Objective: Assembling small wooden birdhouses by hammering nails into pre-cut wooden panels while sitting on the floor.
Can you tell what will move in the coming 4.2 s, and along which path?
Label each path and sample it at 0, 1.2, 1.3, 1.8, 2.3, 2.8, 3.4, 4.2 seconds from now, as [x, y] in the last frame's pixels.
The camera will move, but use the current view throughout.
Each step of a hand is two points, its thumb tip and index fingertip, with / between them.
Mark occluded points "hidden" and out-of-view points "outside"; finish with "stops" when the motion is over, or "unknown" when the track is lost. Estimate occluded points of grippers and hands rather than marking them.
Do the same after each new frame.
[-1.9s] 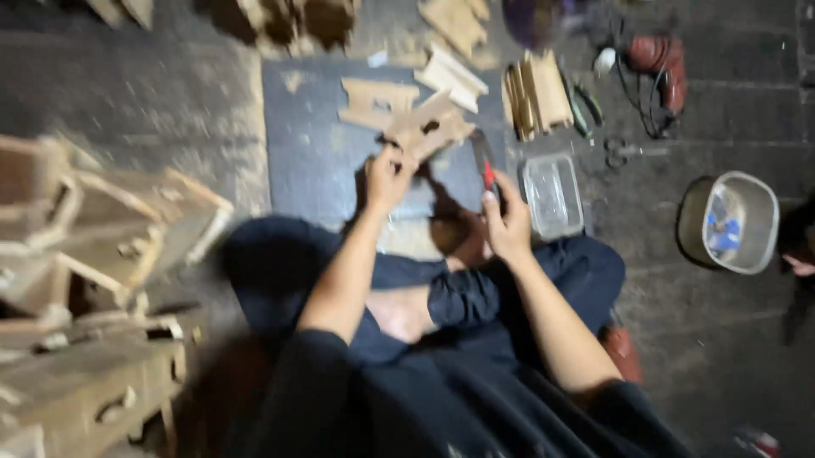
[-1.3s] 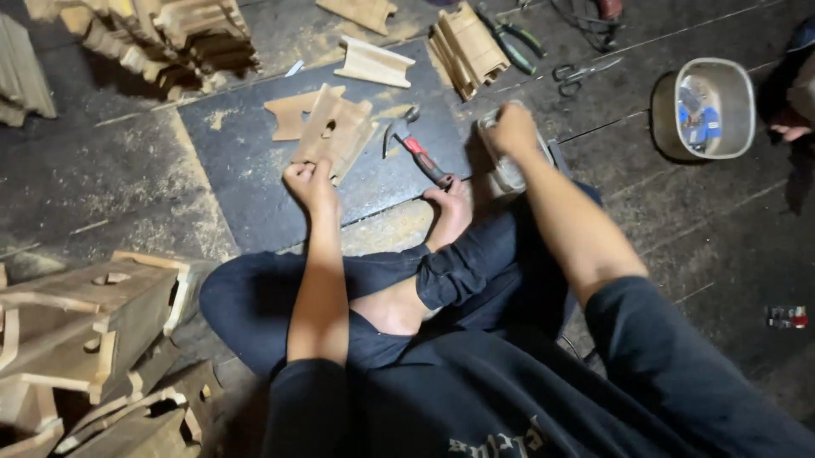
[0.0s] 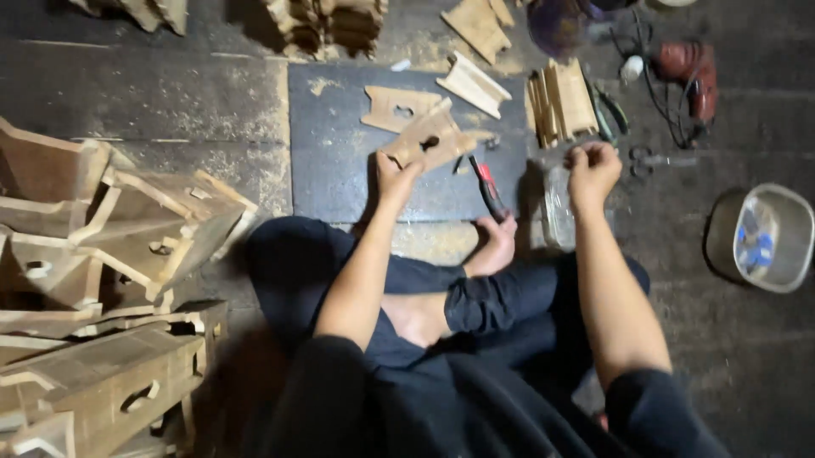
red-handled claw hammer: [484, 176] [484, 176] [484, 176] [484, 176] [484, 176] [495, 160] [460, 175] [476, 169]
wooden birdhouse assembly with keyhole: [430, 141] [419, 129] [420, 130] [418, 132] [419, 133] [426, 139] [422, 136] [426, 143]
right hand: [574, 147]/[576, 147] [439, 147]/[438, 148] [438, 147]/[437, 147] [434, 152]/[430, 150] [439, 158]/[433, 147] [499, 180]/[505, 169] [466, 196]/[464, 169] [475, 189]/[471, 166]

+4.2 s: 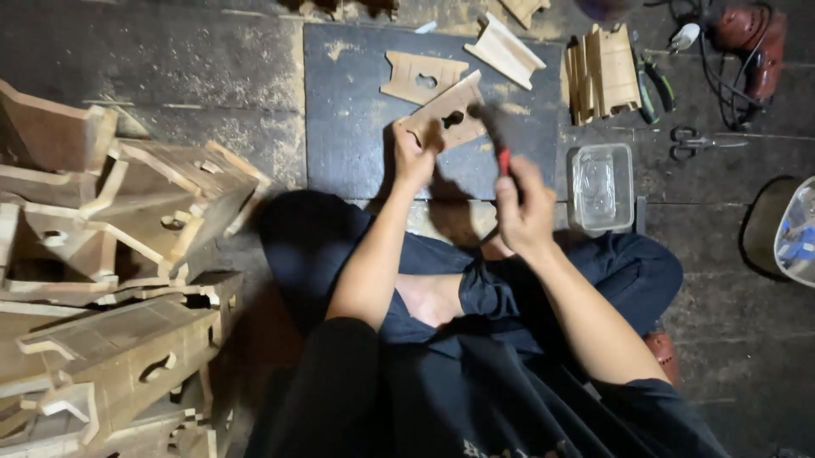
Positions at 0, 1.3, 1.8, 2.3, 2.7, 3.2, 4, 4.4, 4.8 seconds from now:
red-handled claw hammer: [502, 155] [491, 161] [537, 143] [537, 153] [537, 160] stops
wooden birdhouse assembly with keyhole: [450, 118] [450, 113] [456, 105] [485, 160] [431, 107] [391, 83] [357, 94] [458, 136] [459, 139]
plain pale wooden panel: [506, 52] [506, 52] [506, 52] [506, 52] [506, 52] [491, 48] [449, 157] [459, 165] [444, 179]
left hand: [444, 132]/[417, 120] [448, 132]/[420, 117] [447, 119]/[425, 111] [475, 133]/[466, 115] [446, 123]/[384, 105] [414, 116]/[364, 79] [397, 133]/[329, 84] [446, 180]/[447, 107] [438, 180]/[449, 120]
right hand: [499, 176]/[496, 150] [498, 184]/[493, 164] [534, 166]/[545, 144] [509, 161]/[517, 137] [439, 166]/[446, 143] [504, 82]/[522, 53] [472, 173]/[475, 144] [461, 174]/[483, 130] [473, 167]/[481, 137]

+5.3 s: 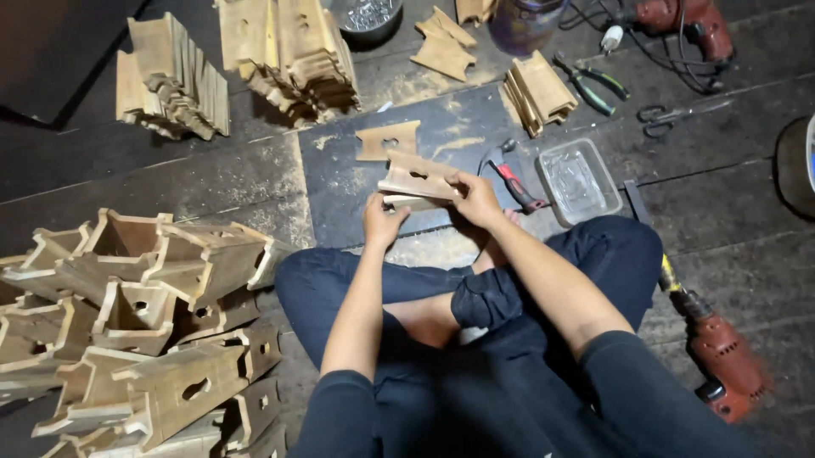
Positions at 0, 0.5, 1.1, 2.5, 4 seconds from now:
left hand: [411, 212]/[392, 193] [405, 208]/[392, 199] [403, 206]/[391, 200] [394, 202]/[379, 198] [427, 200]/[425, 194]

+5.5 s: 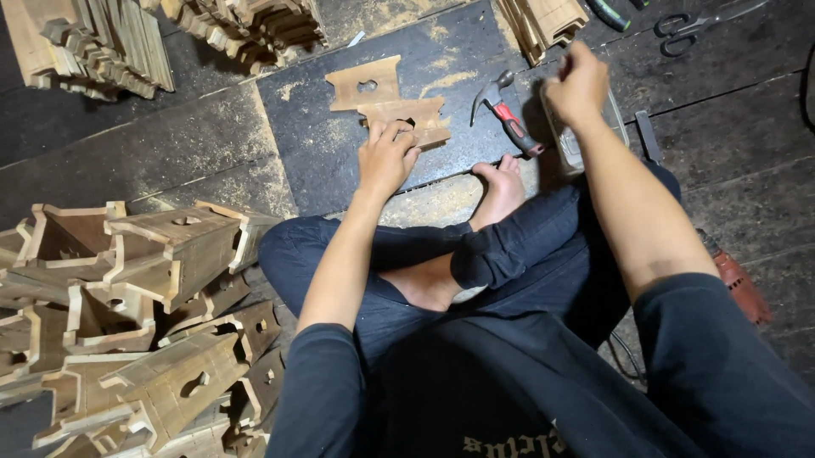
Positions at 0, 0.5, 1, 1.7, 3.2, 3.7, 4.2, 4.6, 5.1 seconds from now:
red-handled claw hammer: [503, 113] [503, 113] [503, 113] [503, 113] [484, 137] [460, 146] [458, 150] [464, 153] [457, 156]
right hand: [563, 81]/[562, 71] [435, 135]/[433, 130] [439, 141]/[439, 139] [438, 139]/[438, 139] [478, 153]/[486, 125] [458, 169]/[462, 145] [466, 165]/[471, 145] [465, 171]/[469, 154] [462, 172]/[464, 154]

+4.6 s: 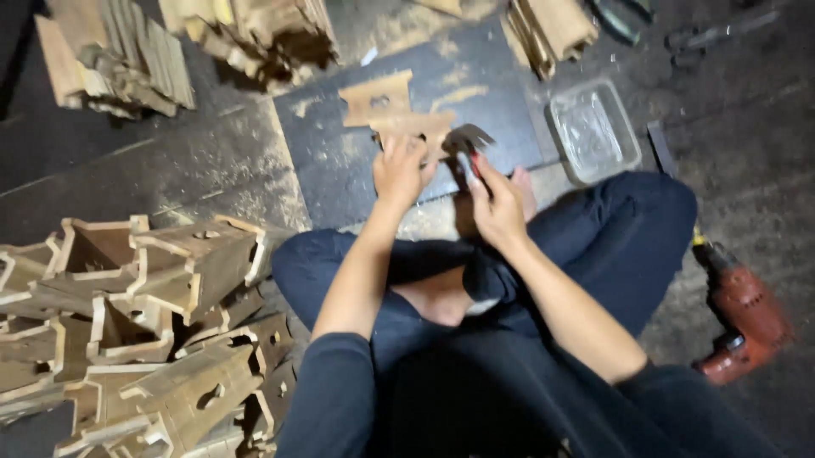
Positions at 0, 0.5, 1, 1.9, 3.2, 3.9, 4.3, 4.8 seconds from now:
red-handled claw hammer: [472, 162] [465, 163] [476, 164] [464, 165] [493, 119] stops
wooden birdhouse assembly with keyhole: [415, 134] [409, 140] [415, 139] [414, 134] [422, 131] [420, 126] [416, 127] [426, 154]
left hand: [433, 160]/[426, 150] [431, 159]/[424, 151] [432, 160]/[426, 150] [433, 164]/[425, 156] [412, 166]/[394, 162] [412, 164]/[395, 159] [408, 168]/[392, 164] [475, 241]/[470, 232]
right hand: [473, 179]/[477, 162] [470, 180]/[473, 162] [477, 176]/[481, 160] [467, 182]/[468, 164] [580, 105]/[584, 103] [572, 106]/[584, 99] [571, 103]/[583, 98] [585, 107]/[591, 93]

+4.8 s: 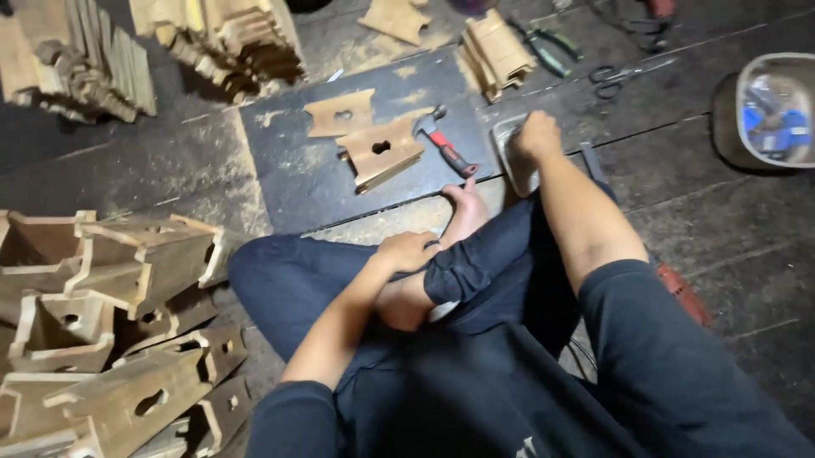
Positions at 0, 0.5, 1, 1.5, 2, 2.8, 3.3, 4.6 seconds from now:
wooden birdhouse assembly with keyhole: [381, 150] [381, 150] [381, 150] [381, 150] [403, 143] [401, 143] [405, 146] [397, 147]
left hand: [441, 245]/[435, 241] [441, 282]/[424, 267] [466, 263]/[448, 266] [430, 266]/[418, 245] [399, 180]/[385, 174] stops
right hand: [530, 136]/[533, 126] [539, 135]/[531, 124] [488, 135]/[480, 123] [502, 129]/[499, 129] [407, 163]/[405, 162] [397, 162]/[397, 165] [556, 146]/[565, 142] [394, 171]/[377, 159]

